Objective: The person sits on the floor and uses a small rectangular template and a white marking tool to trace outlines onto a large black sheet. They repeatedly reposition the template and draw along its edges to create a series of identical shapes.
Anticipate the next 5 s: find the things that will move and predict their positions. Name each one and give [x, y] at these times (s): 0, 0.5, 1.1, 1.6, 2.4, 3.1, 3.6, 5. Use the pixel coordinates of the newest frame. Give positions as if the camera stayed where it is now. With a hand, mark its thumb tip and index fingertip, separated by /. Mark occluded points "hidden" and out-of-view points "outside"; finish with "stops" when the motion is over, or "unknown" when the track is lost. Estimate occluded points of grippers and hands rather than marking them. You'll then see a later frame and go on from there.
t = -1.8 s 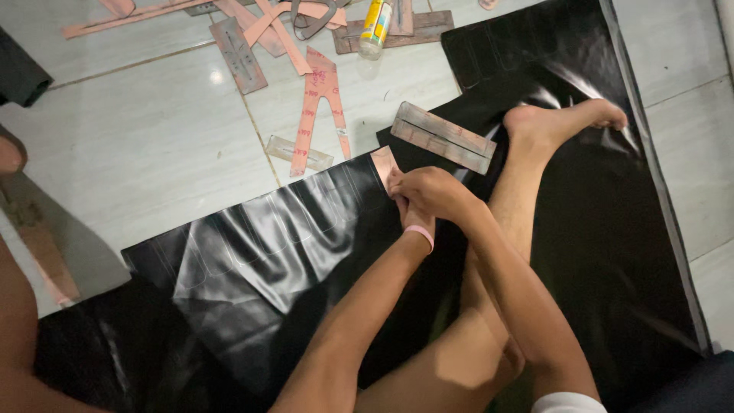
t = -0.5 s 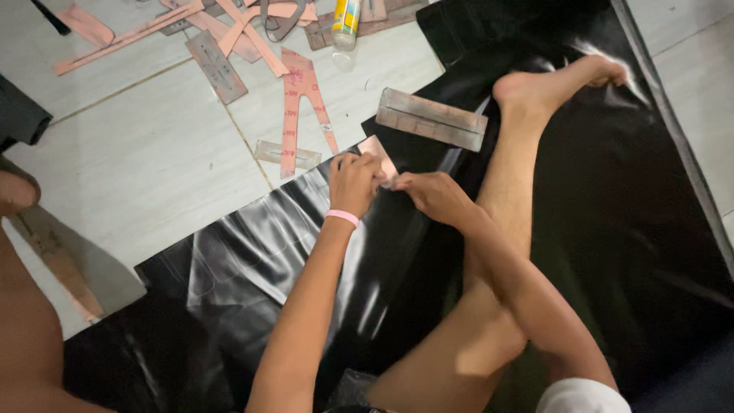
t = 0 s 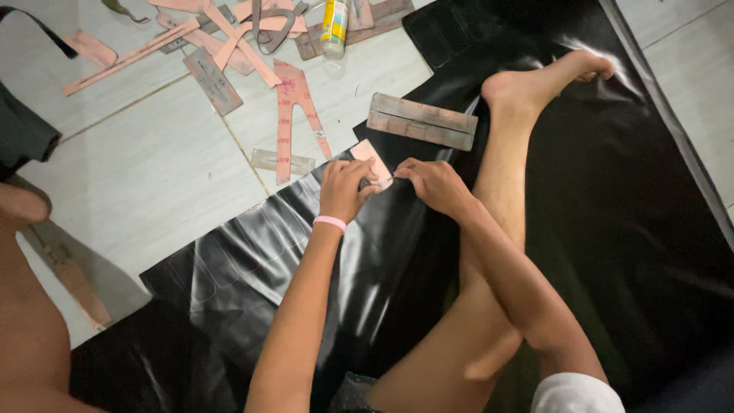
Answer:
small pink rectangular template: [372, 164] [369, 174] [242, 355] [211, 370] [188, 354] [181, 356] [204, 337] [204, 336]
thin white marking tool: [396, 176] hidden hidden hidden hidden hidden hidden [153, 343]
left hand: [380, 188]/[376, 159] [381, 203]/[383, 166] [258, 320]/[248, 285] outside [158, 391]/[147, 371] [154, 398]/[160, 367] [216, 356]/[208, 340] [219, 346]/[216, 339]
right hand: [409, 172]/[402, 173] [427, 159]/[418, 163] [300, 308]/[298, 279] [228, 391]/[212, 352] [204, 377]/[191, 337] [204, 375]/[194, 336] [200, 355]/[194, 321] [167, 338]/[153, 341]

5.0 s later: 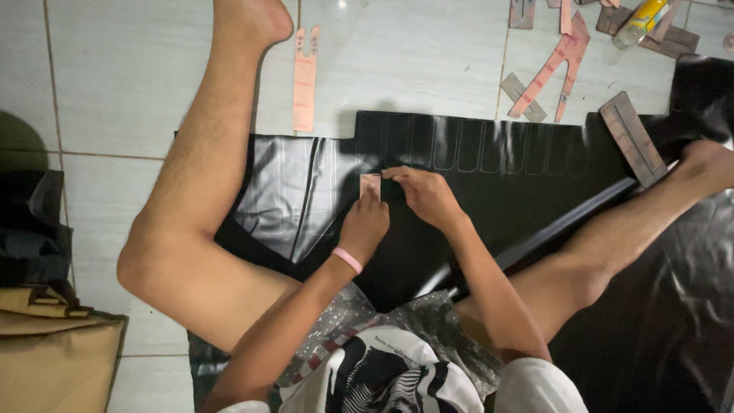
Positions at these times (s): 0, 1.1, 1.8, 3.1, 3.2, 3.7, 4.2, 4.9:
small pink rectangular template: [370, 195] [371, 199] [373, 198] [400, 197] [397, 194] [396, 194] [401, 192] [407, 194]
thin white marking tool: [384, 174] [376, 228] [384, 223] [436, 193] [444, 179] [433, 175] [421, 172] [417, 231]
left hand: [382, 210]/[377, 204] [367, 221]/[370, 197] [368, 230]/[371, 193] [393, 217]/[398, 197] [399, 212]/[402, 199] [424, 218]/[424, 198] [403, 211]/[405, 190] [402, 213]/[406, 194]
right hand: [398, 177]/[388, 173] [396, 234]/[384, 230] [391, 227]/[384, 222] [459, 196]/[444, 195] [463, 183]/[450, 188] [405, 213]/[400, 208] [438, 177]/[425, 172] [428, 235]/[421, 225]

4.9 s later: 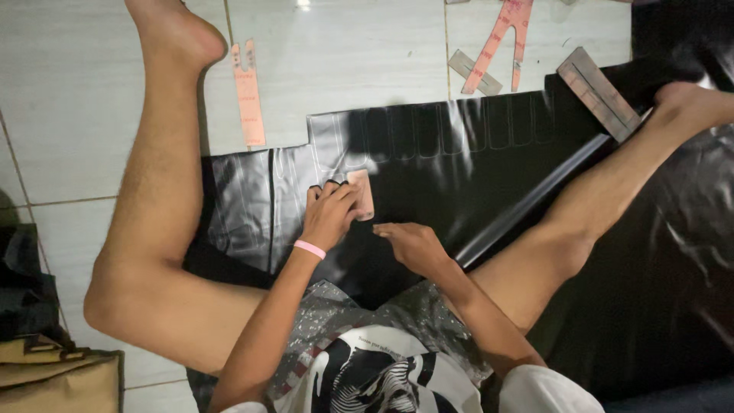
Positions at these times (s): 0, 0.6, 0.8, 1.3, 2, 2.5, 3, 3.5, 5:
small pink rectangular template: [361, 195] [362, 196] [362, 195] [387, 192] [388, 191] [386, 189] [385, 191] [388, 191] [417, 196]
thin white marking tool: [375, 231] [377, 217] [375, 214] [408, 201] [412, 197] [408, 187] [405, 177] [402, 166] hidden
left hand: [360, 214]/[359, 195] [361, 221]/[356, 205] [360, 224]/[359, 192] [382, 218]/[386, 190] [385, 220]/[390, 191] [397, 214]/[395, 197] [393, 208]/[397, 188] [381, 208]/[385, 197] [411, 220]/[410, 187]
right hand: [387, 232]/[377, 224] [392, 220]/[386, 214] [388, 222]/[381, 214] [426, 203]/[418, 200] [432, 196]/[422, 193] [396, 216]/[389, 214] [390, 185]/[384, 171] [421, 173]/[410, 166] [442, 208]/[445, 193]

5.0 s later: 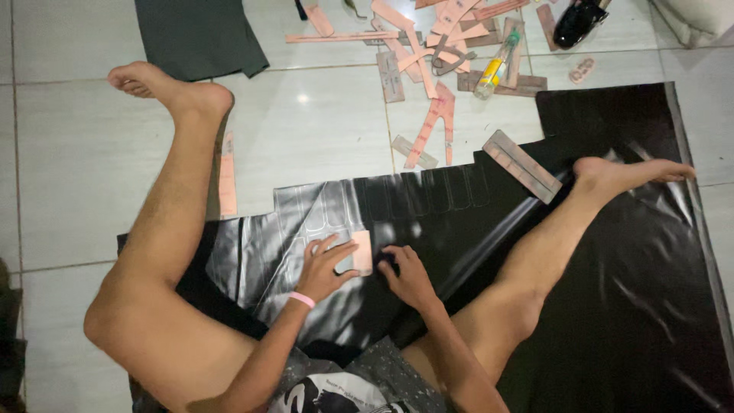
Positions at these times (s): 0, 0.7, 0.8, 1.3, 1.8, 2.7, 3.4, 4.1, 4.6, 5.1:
small pink rectangular template: [361, 252] [364, 246] [364, 246] [366, 243] [366, 245] [364, 242] [368, 241] [369, 241] [390, 239] [389, 240]
thin white marking tool: hidden hidden hidden hidden hidden hidden [372, 264] [378, 259] [407, 248] [405, 249]
left hand: [358, 274]/[355, 245] [347, 260]/[355, 248] [349, 260]/[356, 248] [377, 268]/[375, 251] [369, 266]/[374, 249] [381, 258]/[375, 247] [365, 261]/[367, 242] [368, 269]/[371, 241] [389, 263]/[392, 237] [389, 263]/[393, 236]
right hand: [383, 262]/[387, 249] [372, 269]/[375, 240] [371, 269]/[375, 240] [401, 229]/[399, 223] [369, 266]/[363, 263] [388, 226]/[379, 219] [388, 275]/[376, 265] [390, 264]/[382, 259] [428, 246]/[416, 245] [426, 245]/[414, 245]

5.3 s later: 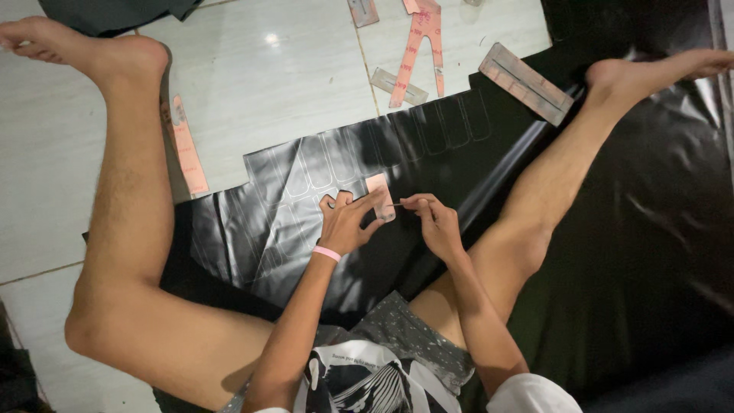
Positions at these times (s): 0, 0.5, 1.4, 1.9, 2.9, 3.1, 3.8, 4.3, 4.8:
small pink rectangular template: [381, 197] [380, 195] [383, 195] [388, 195] [421, 201] [420, 201] [406, 196] [413, 204] [414, 199]
thin white marking tool: [399, 204] hidden hidden [407, 216] hidden hidden hidden hidden hidden
left hand: [381, 224]/[383, 194] [395, 221]/[393, 210] [379, 217]/[383, 203] [392, 218]/[389, 191] [409, 247]/[420, 226] [337, 409]/[330, 400] [186, 56]/[207, 76] [265, 143]/[305, 92] [408, 215]/[406, 198]
right hand: [421, 198]/[409, 198] [391, 221]/[384, 219] [412, 207]/[399, 200] [422, 224]/[408, 217] [431, 211]/[442, 188] [423, 221]/[432, 194] [411, 221]/[421, 198] [418, 219]/[426, 196] [429, 224]/[430, 185]

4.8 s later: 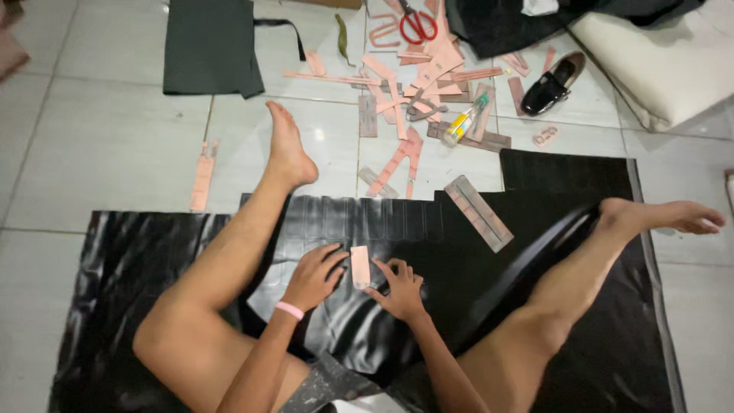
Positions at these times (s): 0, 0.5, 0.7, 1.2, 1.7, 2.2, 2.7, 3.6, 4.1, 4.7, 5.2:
small pink rectangular template: [360, 267] [358, 259] [356, 258] [356, 258] [358, 262] [361, 263] [356, 261] [356, 256] [356, 257] [378, 257] [377, 258]
thin white marking tool: hidden hidden hidden hidden hidden hidden hidden [363, 277] [362, 274] [400, 270] [399, 268]
left hand: [341, 268]/[344, 254] [336, 268]/[348, 258] [336, 268]/[349, 256] [343, 272]/[350, 257] [369, 269]/[362, 250] [363, 283]/[367, 269] [373, 270]/[366, 261] [355, 274]/[349, 266] [352, 282]/[355, 260] [375, 280]/[381, 257] [375, 280]/[379, 257]
right hand: [366, 292]/[377, 260] [363, 283]/[368, 256] [360, 281]/[365, 255] [360, 283]/[365, 255] [375, 265]/[388, 244] [356, 275]/[350, 273] [364, 242]/[356, 236] [379, 286]/[369, 279] [376, 279]/[366, 275] [418, 271]/[410, 270] [416, 268]/[408, 266]

